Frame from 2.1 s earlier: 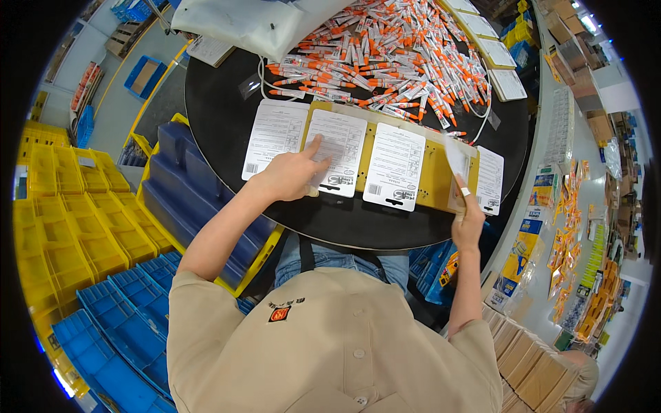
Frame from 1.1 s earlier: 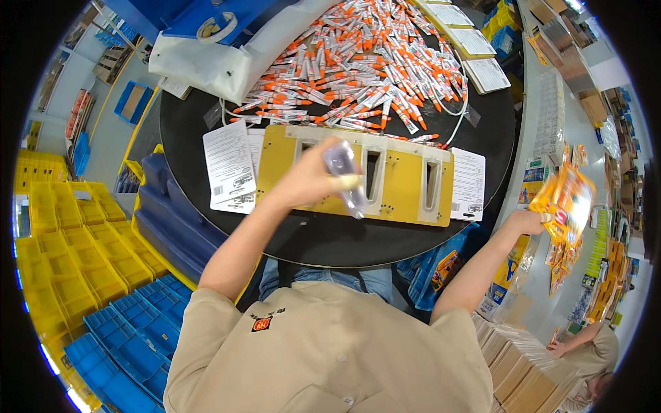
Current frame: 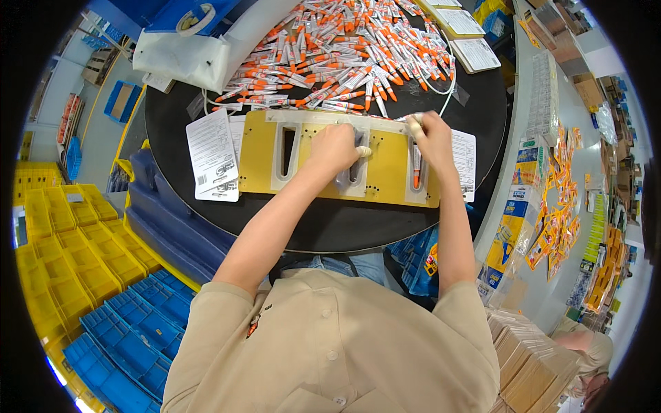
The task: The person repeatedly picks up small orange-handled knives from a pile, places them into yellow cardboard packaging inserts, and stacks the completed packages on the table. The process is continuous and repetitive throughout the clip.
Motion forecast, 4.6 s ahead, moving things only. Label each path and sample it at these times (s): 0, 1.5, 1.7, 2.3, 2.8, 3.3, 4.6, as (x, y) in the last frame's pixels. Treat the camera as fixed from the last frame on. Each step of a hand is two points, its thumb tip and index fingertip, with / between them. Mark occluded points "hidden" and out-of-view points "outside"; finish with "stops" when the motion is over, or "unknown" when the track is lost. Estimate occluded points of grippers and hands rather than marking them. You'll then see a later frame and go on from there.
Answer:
yellow three-slot jig: (343, 158) (343, 158) (343, 158) (343, 158) (343, 158) (317, 161) hidden
yellow three-slot jig: (450, 17) (450, 17) (450, 17) (450, 17) (455, 22) (458, 25) (338, 163)
stack of clear plastic blisters: (349, 160) hidden hidden hidden hidden hidden (201, 189)
white printed backing card: hidden (461, 163) (461, 161) (333, 164) (336, 166) (336, 166) hidden
white printed backing card: hidden hidden hidden (349, 162) (398, 171) (370, 180) hidden
white printed backing card: (212, 152) (212, 152) (212, 152) (237, 151) (270, 163) (242, 144) hidden
orange-capped white tube: hidden (297, 110) (287, 153) (288, 149) hidden hidden hidden
left hand: (365, 154)/(346, 144) (297, 121)/(290, 110) (288, 155)/(277, 145) (217, 156)/(205, 125) (277, 185)/(284, 138) (294, 147)/(295, 113) (204, 164)/(206, 165)
right hand: (407, 122)/(410, 120) (470, 164)/(480, 155) (474, 163)/(483, 156) (378, 155)/(388, 150) (412, 172)/(422, 152) (476, 187)/(467, 193) (400, 213)/(420, 198)

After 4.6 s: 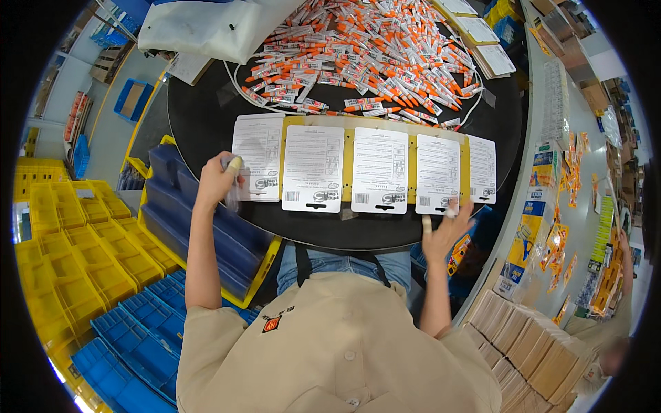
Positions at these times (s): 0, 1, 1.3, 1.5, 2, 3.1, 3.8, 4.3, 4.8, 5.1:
stack of clear plastic blisters: (232, 186) (436, 181) (434, 173) (429, 168) (373, 163) hidden hidden hidden hidden hidden
white-backed blister pack: (438, 174) (575, 190) hidden hidden hidden hidden hidden hidden hidden hidden
white-backed blister pack: (380, 170) (572, 188) hidden hidden hidden hidden hidden hidden hidden hidden
white-backed blister pack: (313, 168) (571, 185) hidden hidden hidden hidden hidden hidden hidden hidden
white printed backing card: hidden hidden hidden hidden hidden (482, 169) (485, 169) (368, 174) stops
white printed backing card: hidden hidden hidden hidden hidden hidden hidden (391, 170) (429, 178) (430, 176)
white printed backing card: hidden (251, 154) (251, 154) (251, 154) (251, 154) (251, 154) (251, 154) (248, 152) (303, 171) (306, 167)
orange-capped white tube: hidden (475, 91) (472, 91) (486, 91) (445, 169) (445, 169) (445, 169) (445, 169) hidden hidden
orange-capped white tube: hidden hidden hidden hidden (423, 117) (390, 163) (390, 163) hidden hidden hidden
orange-capped white tube: hidden hidden hidden hidden hidden (330, 84) (324, 155) (324, 156) hidden hidden
left hand: (238, 160)/(238, 161) (445, 182)/(440, 165) (446, 173)/(427, 155) (437, 172)/(424, 154) (397, 161)/(367, 146) (329, 92)/(327, 80) (318, 173)/(335, 164) (233, 148)/(220, 144) (306, 183)/(309, 143) (326, 178)/(325, 136)
right hand: (432, 212)/(451, 199) (546, 160)/(549, 160) (469, 83)/(477, 92) (483, 84)/(485, 85) (431, 121)/(434, 118) (482, 151)/(497, 142) (495, 166)/(504, 165) (408, 159)/(415, 154) (441, 178)/(446, 159) (503, 161)/(502, 165)

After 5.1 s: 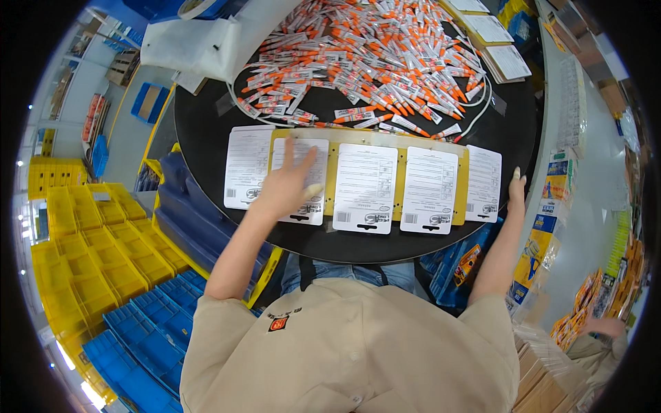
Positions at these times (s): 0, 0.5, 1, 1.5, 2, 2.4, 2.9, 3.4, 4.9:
yellow three-slot jig: hidden (292, 158) (488, 142) hidden hidden hidden hidden hidden hidden
yellow three-slot jig: (368, 178) (300, 160) (208, 101) hidden hidden hidden hidden hidden hidden
yellow three-slot jig: (485, 26) (491, 47) (469, 145) (379, 171) stops
stack of clear plastic blisters: hidden hidden hidden (238, 205) (228, 198) (438, 198) (440, 182) (387, 176) hidden
white-backed blister pack: hidden hidden (509, 127) (509, 127) (374, 171) (524, 124) hidden hidden hidden
white-backed blister pack: hidden hidden (479, 146) (479, 146) (381, 176) (525, 125) hidden hidden hidden
white-backed blister pack: hidden hidden (304, 179) (304, 179) (304, 179) (526, 127) hidden hidden hidden
white printed backing card: (299, 181) (227, 140) hidden hidden hidden hidden hidden hidden hidden
orange-capped white tube: hidden hidden hidden hidden hidden hidden (447, 89) (445, 185) (453, 183)
left hand: (320, 191)/(320, 149) (315, 176)/(312, 145) (360, 240)/(358, 234) (250, 177)/(246, 179) (221, 173)/(227, 177) (435, 212)/(442, 192) (451, 187)/(434, 166) (404, 174)/(389, 159) (304, 73)/(304, 70)
right hand: (515, 169)/(515, 173) (451, 232)/(444, 237) (496, 198)/(508, 199) (439, 235)/(457, 231) (365, 218)/(357, 202) (527, 161)/(533, 165) (456, 92)/(460, 88) (458, 188)/(449, 171) (500, 172)/(517, 168)

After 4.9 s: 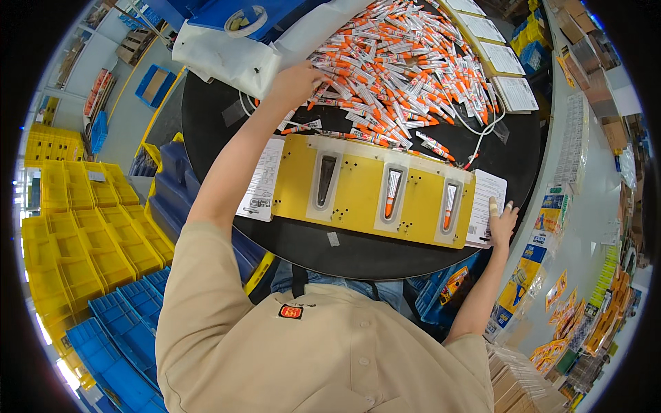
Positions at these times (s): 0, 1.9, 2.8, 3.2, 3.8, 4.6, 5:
yellow three-slot jig: (377, 190) (371, 183) (214, 81) hidden hidden hidden hidden
stack of clear plastic blisters: hidden hidden hidden (245, 194) (258, 184) (436, 206) (418, 201)
white printed backing card: hidden hidden (456, 179) (456, 179) (307, 197) hidden hidden
white printed backing card: hidden hidden (496, 171) (496, 171) (300, 205) hidden hidden
white printed backing card: (487, 209) (366, 199) hidden hidden hidden hidden hidden
white printed backing card: (260, 178) (301, 184) hidden hidden hidden hidden hidden
orange-capped white tube: hidden hidden hidden hidden hidden (474, 120) (484, 147)
left hand: (319, 80)/(319, 77) (329, 194)/(337, 160) (323, 225)/(322, 226) (241, 166)/(244, 174) (265, 165)/(273, 163) (449, 210)/(434, 189) (428, 199)/(418, 188)
right hand: (497, 199)/(514, 197) (516, 202)/(511, 213) (495, 222)/(499, 227) (435, 256)/(451, 257) (329, 226)/(321, 208) (457, 119)/(460, 107) (491, 142)/(483, 135)

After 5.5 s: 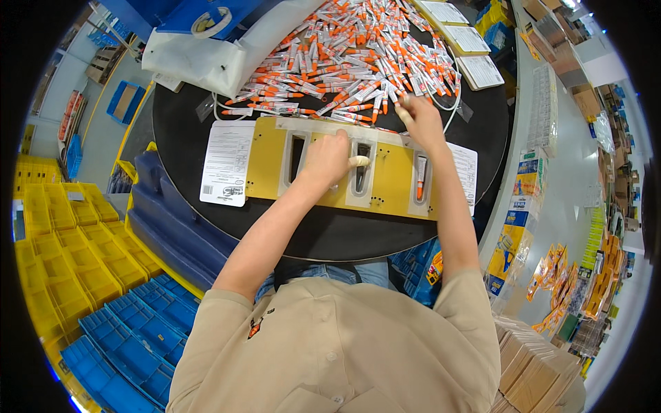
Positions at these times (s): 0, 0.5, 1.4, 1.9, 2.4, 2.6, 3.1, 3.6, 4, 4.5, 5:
stack of clear plastic blisters: (339, 165) (291, 164) hidden hidden hidden hidden hidden hidden hidden hidden (186, 187)
white printed backing card: hidden (458, 179) (463, 180) (395, 176) (345, 172) (345, 172) (341, 173) (326, 173) stops
white printed backing card: hidden hidden hidden (421, 167) (398, 176) (404, 185) (410, 178) (393, 186) stops
white printed backing card: (227, 162) (227, 162) (227, 162) (227, 162) (228, 162) (228, 162) (244, 164) (224, 153) (271, 159) (267, 155) (174, 76)
orange-capped white tube: (401, 103) (369, 152) (362, 168) (362, 168) hidden hidden hidden hidden hidden hidden hidden
orange-capped white tube: hidden hidden (309, 85) (304, 101) (295, 159) (295, 159) (295, 159) (295, 159) hidden hidden hidden
left hand: (366, 162)/(339, 150) (310, 150)/(291, 141) (301, 99)/(308, 84) (306, 106)/(301, 98) (255, 143)/(238, 133) (224, 154)/(205, 147) (222, 149)/(217, 145) (205, 139)/(199, 140) (245, 141)/(238, 135) (270, 154)/(279, 130) (175, 160)/(177, 154)
right hand: (400, 114)/(404, 104) (375, 148)/(376, 127) (468, 176)/(480, 170) (437, 170)/(441, 167) (414, 174)/(430, 158) (416, 183)/(424, 167) (367, 183)/(368, 161) (494, 172)/(490, 181) (492, 171)/(488, 182) (483, 187)/(478, 198) (423, 229)/(414, 229)

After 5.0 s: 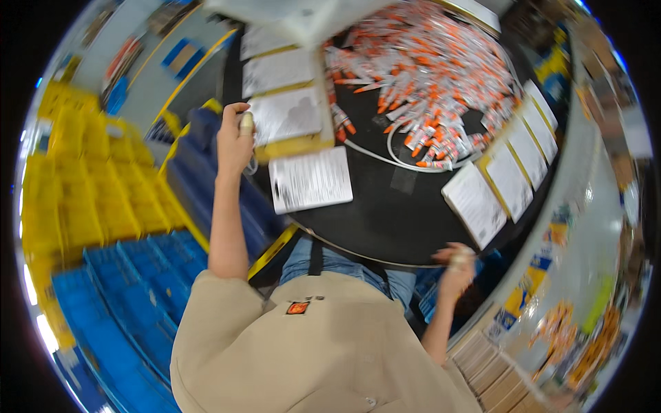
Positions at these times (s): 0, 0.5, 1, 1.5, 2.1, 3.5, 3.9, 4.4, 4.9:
yellow three-slot jig: (516, 155) (434, 192) (399, 178) stops
stack of clear plastic blisters: (249, 150) hidden hidden hidden (404, 191) (370, 165) (340, 152) (443, 204) (408, 132)
white printed backing card: (527, 150) (527, 150) (527, 150) (360, 174) (569, 286) hidden hidden hidden hidden
white printed backing card: (539, 129) (539, 129) (539, 129) (364, 178) (569, 286) hidden hidden hidden hidden
white printed backing card: (508, 181) (508, 181) (508, 181) (508, 181) (574, 288) hidden hidden hidden hidden
orange-capped white tube: hidden hidden hidden hidden hidden hidden (447, 139) (498, 187) (460, 202)
left hand: (246, 121)/(249, 115) (253, 187)/(248, 179) (244, 168)/(236, 163) (240, 172)/(235, 167) (411, 190)/(413, 157) (385, 161)/(381, 142) (358, 151)/(337, 138) (460, 204)/(448, 185) (420, 140)/(421, 133)
right hand: (461, 253)/(452, 251) (482, 250)/(473, 253) (443, 245)/(465, 232) (374, 208)/(362, 185) (559, 231)/(558, 223) (423, 170)/(434, 159) (438, 138)/(446, 138) (500, 177)/(509, 168) (463, 193)/(469, 183)

